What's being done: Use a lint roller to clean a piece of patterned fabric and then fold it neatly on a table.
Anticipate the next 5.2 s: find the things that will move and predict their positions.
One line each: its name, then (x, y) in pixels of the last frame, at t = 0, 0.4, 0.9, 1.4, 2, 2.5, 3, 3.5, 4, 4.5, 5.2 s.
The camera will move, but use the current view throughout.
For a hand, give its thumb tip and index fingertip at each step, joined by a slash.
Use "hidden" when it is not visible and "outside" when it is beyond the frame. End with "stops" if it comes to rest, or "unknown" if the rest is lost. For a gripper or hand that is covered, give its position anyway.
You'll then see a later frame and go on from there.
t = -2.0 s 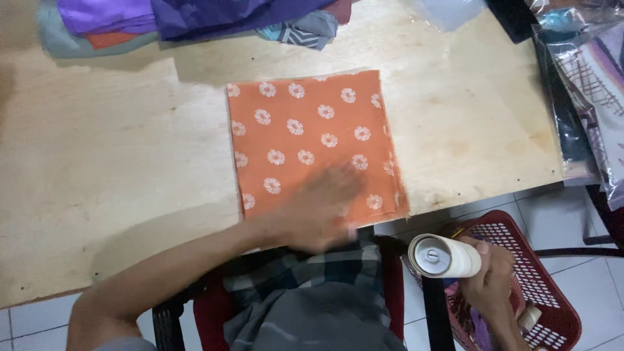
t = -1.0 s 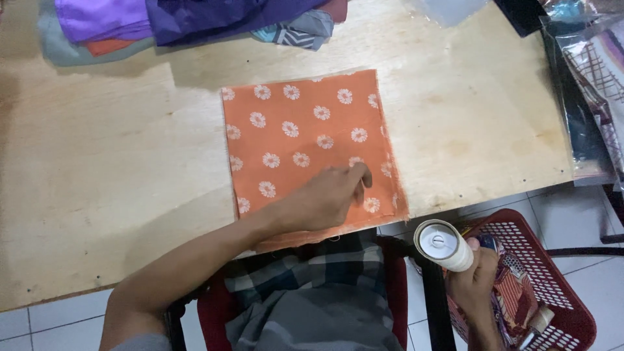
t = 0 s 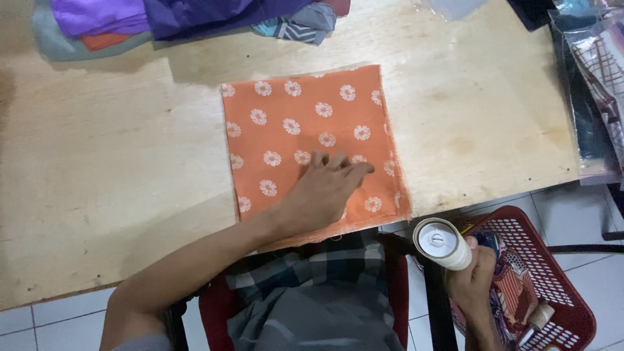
white lint roller: (451, 249) (450, 249) (444, 250) (441, 250) (437, 251) (435, 252) (433, 251) (431, 245) (359, 217) (338, 236) (308, 234)
left hand: (345, 191)/(373, 177) (356, 193)/(374, 179) (347, 206)/(370, 186) (337, 238)/(356, 225) (332, 195)/(345, 179) (321, 196)/(342, 177) (333, 203)/(361, 196) (329, 207)/(354, 202) (297, 206)/(292, 143) (278, 219)/(273, 146) (271, 218)/(268, 146)
right hand: (464, 240)/(450, 263) (464, 241)/(451, 264) (460, 240)/(446, 266) (457, 240)/(442, 263) (453, 241)/(442, 265) (451, 242)/(438, 266) (449, 242)/(434, 262) (447, 241)/(431, 258) (368, 257)/(370, 246) (347, 268)/(361, 258) (317, 265)/(330, 251)

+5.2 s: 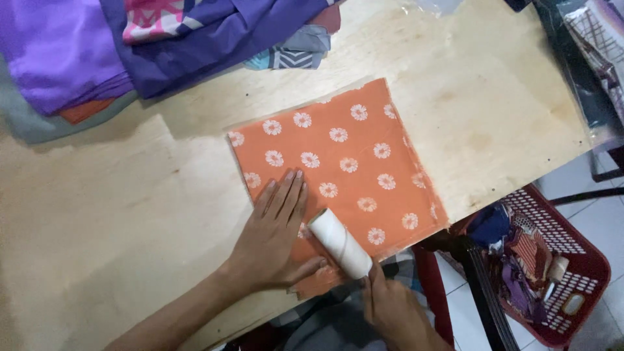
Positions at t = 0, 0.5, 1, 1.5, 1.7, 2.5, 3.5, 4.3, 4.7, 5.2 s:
white lint roller: (349, 253) (459, 188) (347, 253) (447, 182) (362, 184) (400, 113) (399, 88) (392, 94) (283, 165) (290, 156)
left hand: (329, 262)/(303, 187) (328, 260)/(304, 186) (325, 257)/(295, 180) (317, 244)/(293, 174) (309, 219)/(281, 156) (304, 203)/(275, 147) (302, 184)/(262, 127) (298, 181)/(261, 123) (283, 175)/(255, 125) (284, 179)/(257, 131)
right hand: (369, 284)/(375, 265) (458, 222)/(461, 231) (373, 285)/(373, 269) (449, 224)/(456, 225) (383, 227)/(394, 219) (395, 159)/(407, 166) (389, 127)/(406, 128) (395, 138)/(405, 141) (300, 207)/(313, 207) (309, 189)/(319, 191)

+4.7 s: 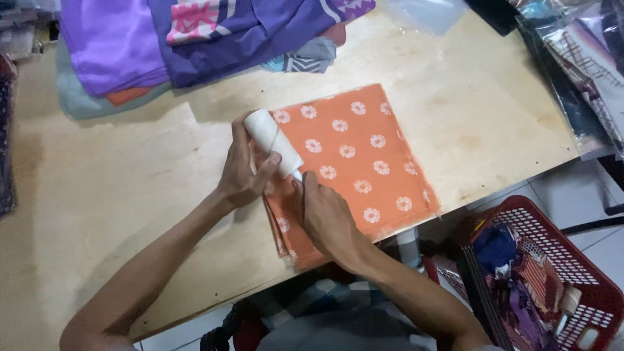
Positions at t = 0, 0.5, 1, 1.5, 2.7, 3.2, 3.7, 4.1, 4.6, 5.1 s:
white lint roller: (281, 153) (289, 148) (372, 114) (287, 137) (368, 140) (315, 215) (409, 178) (326, 236) (403, 199) (305, 254)
left hand: (280, 160)/(261, 117) (282, 168)/(263, 127) (280, 172)/(261, 128) (279, 171)/(258, 127) (298, 240)/(276, 166) (298, 254)/(282, 163) (299, 260)/(289, 173) (295, 263)/(286, 171) (297, 261)/(287, 173) (295, 266)/(286, 173)
right hand: (292, 190)/(305, 194) (304, 182)/(313, 185) (370, 145)/(379, 154) (301, 169)/(313, 175) (374, 184)/(387, 183) (337, 248)/(348, 239) (412, 213)/(426, 228) (349, 277)/(359, 260) (405, 238)/(416, 245) (325, 292)/(335, 285)

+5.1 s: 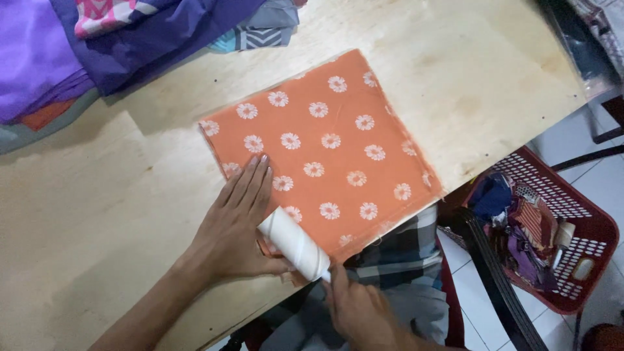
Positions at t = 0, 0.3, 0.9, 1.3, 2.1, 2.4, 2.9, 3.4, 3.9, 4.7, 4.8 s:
orange floral fabric: (321, 161) (321, 161) (321, 161) (321, 161) (346, 164) (344, 172) (411, 34) (361, 94) (329, 142) stops
white lint roller: (304, 253) (390, 188) (348, 229) (448, 160) (472, 71) stops
left hand: (296, 272)/(269, 171) (300, 271)/(268, 172) (300, 276)/(270, 174) (295, 263)/(268, 175) (289, 92)/(277, 80) (298, 95)/(279, 86) (251, 35)/(244, 31) (254, 131)/(269, 103) (214, 154)/(233, 129) (358, 207)/(344, 156) (363, 228)/(353, 175)
right hand: (331, 286)/(339, 275) (398, 234)/(410, 232) (371, 265)/(380, 256) (459, 193)/(463, 202) (376, 105)/(389, 47) (350, 95)/(363, 77) unknown

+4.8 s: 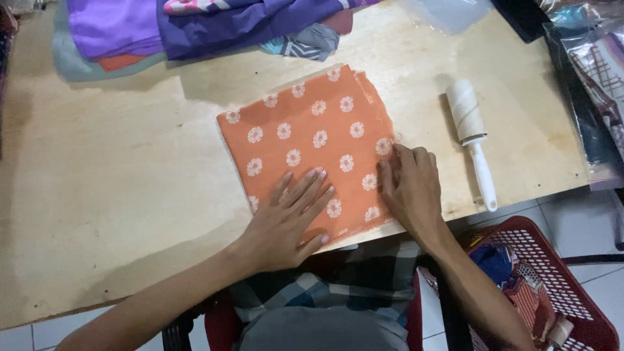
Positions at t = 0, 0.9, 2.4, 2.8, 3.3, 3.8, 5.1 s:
left hand: (328, 241)/(332, 191) (303, 214)/(306, 191) (358, 70)/(352, 59) (296, 142)/(291, 109) (281, 142)/(259, 105) (288, 153)/(261, 113) (288, 263)/(301, 190)
right hand: (378, 164)/(393, 146) (397, 169)/(408, 181) (394, 174)/(406, 171) (309, 137)/(306, 104) (312, 122)/(320, 91) (316, 107)/(324, 78) (466, 153)/(487, 154)

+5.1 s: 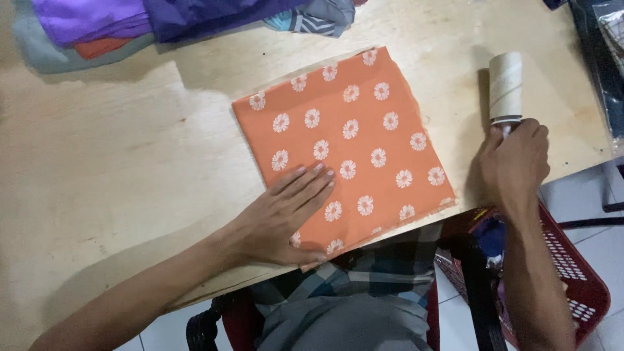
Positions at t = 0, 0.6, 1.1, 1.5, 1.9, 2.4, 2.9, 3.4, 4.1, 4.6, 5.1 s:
white lint roller: (505, 105) (343, 265) (384, 244) (438, 205) (343, 252) (340, 243) (456, 191) (337, 258) (376, 227) (458, 190) (334, 254)
left hand: (328, 261)/(334, 182) (324, 272)/(307, 167) (326, 275)/(306, 169) (323, 273)/(306, 168) (321, 267)/(322, 180) (328, 270)/(304, 174) (327, 261)/(309, 179) (324, 261)/(303, 175) stops
right hand: (496, 132)/(517, 132) (360, 300)/(367, 291) (402, 285)/(414, 274) (440, 241)/(447, 245) (365, 299)/(358, 277) (358, 283)/(368, 281) (452, 225)/(462, 236) (356, 296)/(367, 291) (391, 276)/(405, 262) (456, 225)/(462, 236) (356, 289)/(363, 280)

